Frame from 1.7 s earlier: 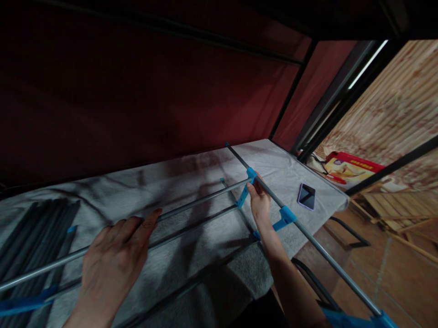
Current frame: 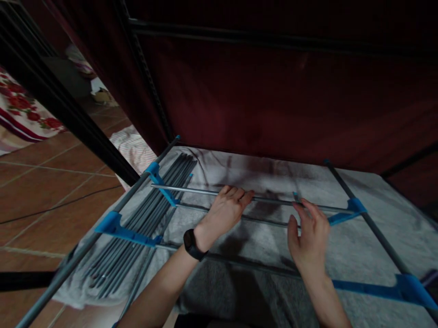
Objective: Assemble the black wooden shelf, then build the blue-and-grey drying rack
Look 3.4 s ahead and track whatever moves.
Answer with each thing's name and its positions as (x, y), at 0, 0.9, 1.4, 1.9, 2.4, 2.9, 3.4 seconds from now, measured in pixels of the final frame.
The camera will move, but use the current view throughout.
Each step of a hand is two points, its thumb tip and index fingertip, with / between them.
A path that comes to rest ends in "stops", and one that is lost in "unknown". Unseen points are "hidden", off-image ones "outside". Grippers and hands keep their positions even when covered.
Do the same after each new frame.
grey metal rod: (245, 197) (250, 190) (249, 189) (248, 190) stops
left hand: (242, 203)/(254, 193) (156, 181)/(144, 169) (150, 179)/(150, 179) (147, 177)/(149, 181) (158, 174)/(150, 182) stops
right hand: (291, 219)/(291, 203) (287, 205)/(277, 194) (287, 204)/(277, 193) (285, 203)/(275, 193) (261, 200)/(261, 193) (256, 196)/(259, 200) (257, 195)/(260, 199)

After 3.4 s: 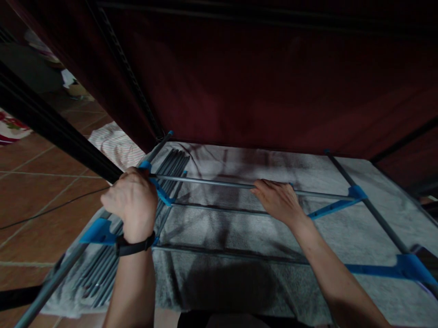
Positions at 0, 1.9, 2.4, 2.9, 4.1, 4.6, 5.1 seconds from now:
blue-and-grey drying rack frame: (236, 230) (239, 235) (242, 228) (243, 226) (242, 225) (249, 227) (250, 230)
grey metal rod: (243, 186) (247, 178) stops
right hand: (254, 189)/(257, 193) (330, 271)/(338, 265) (327, 257)/(325, 250) (325, 258)/(321, 251) (319, 261)/(322, 249) (318, 264)/(321, 253) (329, 208)/(347, 197)

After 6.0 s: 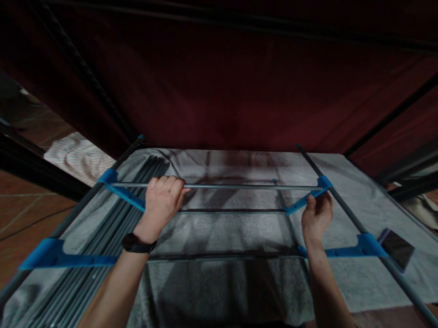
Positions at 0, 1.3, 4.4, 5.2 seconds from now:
grey metal rod: (216, 187) (223, 181) stops
left hand: (189, 189)/(182, 189) (131, 262)/(129, 265) unknown
right hand: (312, 197)/(315, 191) (234, 262)/(231, 260) (298, 262)/(306, 251) (298, 261)/(305, 253)

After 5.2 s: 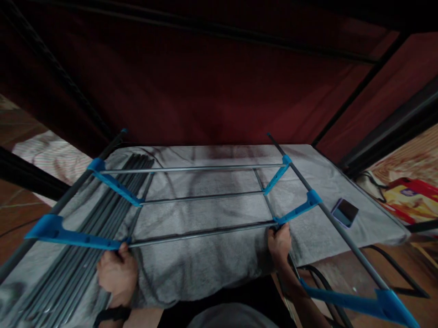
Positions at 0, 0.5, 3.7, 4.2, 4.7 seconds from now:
blue-and-grey drying rack frame: (207, 214) (209, 217) (218, 216) (215, 215) (213, 216)
right hand: (273, 230)/(278, 224) (277, 230)/(283, 232) (275, 227)/(278, 219) (266, 229)/(269, 215) (263, 201)/(266, 191)

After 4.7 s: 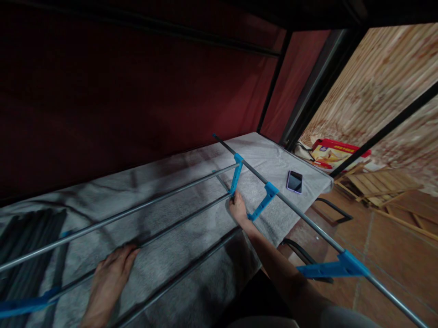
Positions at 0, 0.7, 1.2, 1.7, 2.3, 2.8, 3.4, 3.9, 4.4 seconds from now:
blue-and-grey drying rack frame: (185, 244) (184, 244) (183, 244) (186, 243) (186, 244) (173, 257) (180, 263) stops
grey metal rod: (163, 196) (163, 196) (163, 196) (163, 196) (156, 200) (160, 213) stops
left hand: (134, 254)/(138, 250) (137, 251)/(138, 248) (131, 263)/(134, 252) (80, 249)/(67, 232) (74, 241)/(71, 242) (135, 307)/(140, 288) outside/(157, 314) outside/(160, 320) outside/(158, 320)
right hand: (232, 202)/(232, 191) (231, 203)/(231, 193) (230, 203)/(233, 191) (235, 179)/(237, 168) (236, 174)/(234, 171) (232, 193)/(233, 192) (240, 197)/(241, 193) (242, 201)/(244, 196) unknown

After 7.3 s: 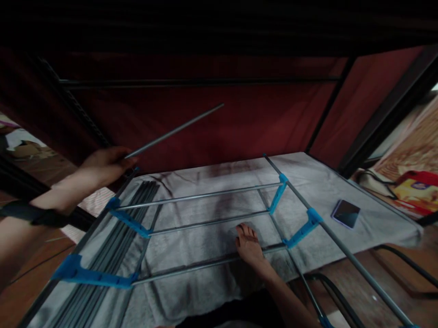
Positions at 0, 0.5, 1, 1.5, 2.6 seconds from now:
grey metal rod: (130, 156) (209, 187) (211, 237) (209, 229) (211, 222)
left hand: (146, 152)/(140, 154) (214, 192)/(215, 186) (205, 244)/(207, 235) (204, 235)/(206, 227) (205, 227)/(207, 220)
right hand: (240, 238)/(236, 229) (240, 238)/(236, 228) (243, 235)/(238, 226) (261, 214)/(261, 213) (261, 206)/(261, 204)

